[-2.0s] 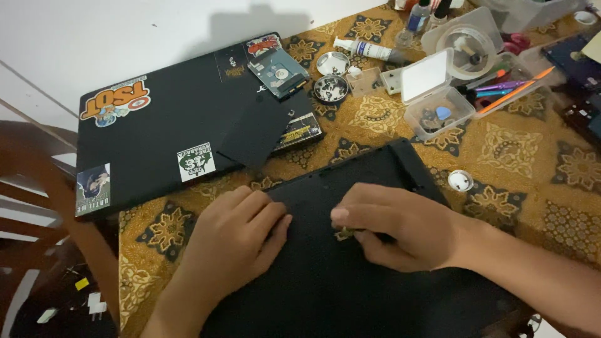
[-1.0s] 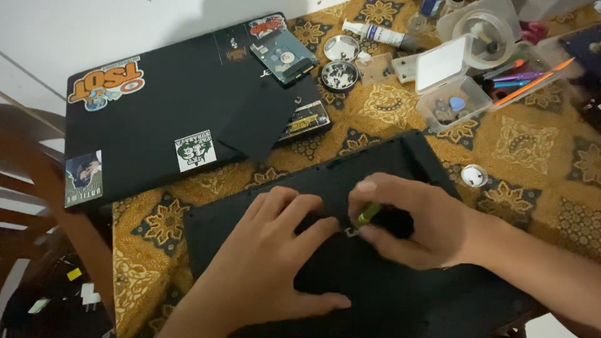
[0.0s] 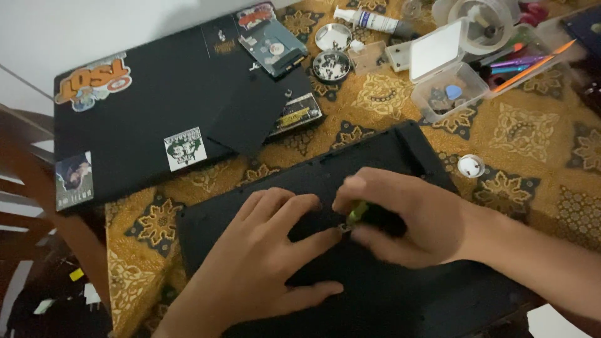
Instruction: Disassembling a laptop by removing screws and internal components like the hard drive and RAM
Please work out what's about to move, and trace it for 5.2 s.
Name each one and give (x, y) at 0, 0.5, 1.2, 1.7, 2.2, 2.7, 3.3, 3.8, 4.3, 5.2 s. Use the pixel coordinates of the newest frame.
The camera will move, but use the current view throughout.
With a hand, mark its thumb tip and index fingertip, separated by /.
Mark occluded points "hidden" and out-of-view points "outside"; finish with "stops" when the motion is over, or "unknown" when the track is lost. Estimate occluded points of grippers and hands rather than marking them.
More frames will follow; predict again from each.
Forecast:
green precision screwdriver: (357, 213) (359, 204) (371, 191) (564, 71) (526, 120) (538, 120) (419, 293) (427, 316) (423, 310) hidden
left hand: (344, 284)/(339, 233) (341, 276)/(339, 223) (337, 266)/(327, 210) (335, 267)/(328, 210) (334, 267)/(329, 210) (335, 271)/(328, 213) (359, 307)/(327, 208) (356, 307)/(329, 205) (356, 310)/(329, 204) (342, 247)/(355, 226)
right hand: (355, 229)/(337, 209) (364, 217)/(344, 176) (361, 216)/(367, 151) (526, 95)/(516, 83) (480, 166)/(490, 113) (517, 144)/(508, 107) (402, 308)/(449, 263) (445, 308)/(410, 304) (407, 315)/(387, 298) (398, 291)/(384, 297)

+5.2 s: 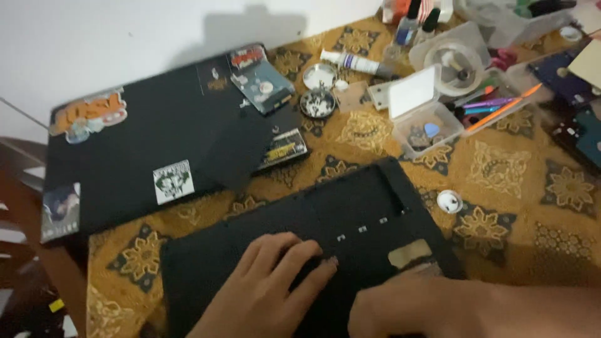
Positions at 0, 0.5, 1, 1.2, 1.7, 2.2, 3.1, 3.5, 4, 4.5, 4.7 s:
left hand: (323, 284)/(335, 263) (335, 296)/(338, 278) (327, 294)/(336, 277) (332, 295)/(336, 278) outside/(338, 282) outside/(336, 282) outside/(335, 273) outside/(331, 262) outside/(319, 244) stops
right hand: (375, 332)/(365, 337) (346, 285)/(345, 295) outside outside outside outside outside outside outside outside outside

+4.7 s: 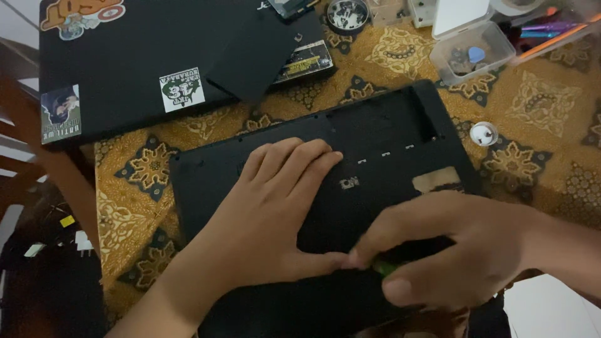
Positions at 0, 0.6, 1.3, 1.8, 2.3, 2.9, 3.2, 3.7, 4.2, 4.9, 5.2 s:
green precision screwdriver: (384, 268) (382, 263) hidden hidden (383, 255) (451, 139) outside (563, 82) (572, 73) (266, 92) (260, 101)
left hand: (352, 263)/(341, 156) (354, 263)/(342, 157) (353, 261)/(342, 158) (354, 263)/(343, 157) (355, 263)/(342, 158) (356, 262)/(344, 158) (354, 263)/(344, 158) (355, 261)/(342, 159) (289, 213)/(287, 155) (231, 160)/(236, 142) (221, 153)/(233, 142)
right hand: (404, 292)/(377, 267) (392, 270)/(371, 261) (404, 277)/(377, 255) (400, 273)/(368, 255) (395, 264)/(381, 229) (440, 165)/(491, 70) (580, 84)/outside (508, 130)/(544, 66) (534, 97)/(539, 64) (263, 128)/(249, 46) (265, 139)/(245, 65)

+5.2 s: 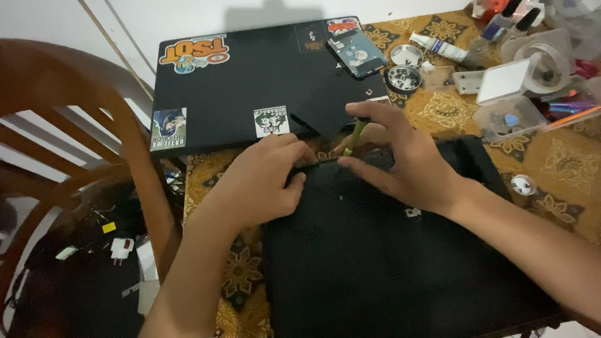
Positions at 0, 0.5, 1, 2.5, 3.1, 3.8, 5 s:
green precision screwdriver: (354, 137) (349, 152) (346, 156) (345, 149) stops
left hand: (303, 176)/(310, 168) (292, 167)/(287, 173) (337, 174)/(338, 155) (316, 164)/(323, 161) (295, 152)/(316, 158) (275, 140)/(294, 142) (276, 141)/(297, 144)
right hand: (347, 167)/(353, 110) (344, 175)/(347, 125) (351, 171)/(350, 130) (345, 169)/(342, 124) (346, 166)/(345, 110) (341, 170)/(342, 118) (347, 170)/(347, 120)

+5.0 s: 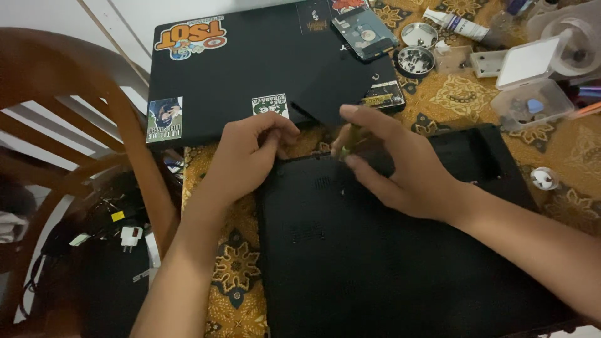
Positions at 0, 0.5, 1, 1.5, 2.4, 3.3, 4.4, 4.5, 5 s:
green precision screwdriver: (349, 141) (351, 135) (353, 136) (444, 84) outside (377, 267) hidden hidden hidden
left hand: (275, 132)/(297, 135) (278, 133)/(296, 135) (279, 131)/(297, 135) (277, 134)/(296, 134) (273, 133)/(291, 136) (323, 181)/(312, 151) (323, 174)/(309, 149) stops
right hand: (348, 164)/(347, 111) (349, 163)/(352, 108) (346, 166)/(355, 98) (423, 102)/(491, 16) (555, 167)/(585, 123) (377, 298)/(366, 225) outside outside outside

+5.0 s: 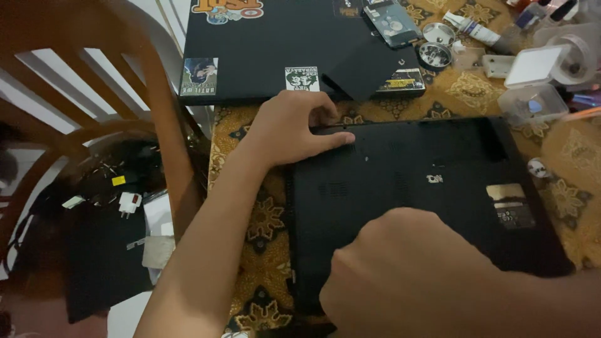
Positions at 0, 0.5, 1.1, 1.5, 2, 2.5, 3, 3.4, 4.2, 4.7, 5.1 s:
green precision screwdriver: hidden hidden hidden hidden hidden hidden hidden hidden (578, 164) (579, 174) (565, 165)
left hand: (352, 138)/(335, 120) (353, 136)/(336, 119) (353, 135)/(336, 121) (352, 136)/(336, 120) (351, 136)/(334, 121) (351, 133)/(335, 120) (351, 133)/(335, 120) (351, 132)/(334, 120) (346, 130)/(334, 120) (341, 130)/(333, 119) (433, 207)/(433, 173)
right hand: (338, 302)/(404, 313) (344, 325)/(411, 314) outside/(338, 305) outside/(348, 306) outside/(351, 319) (326, 337)/(377, 315) (334, 326)/(370, 299) (399, 308)/(378, 284) (578, 174)/(559, 160) (581, 183)/(563, 174) (570, 177)/(559, 176)

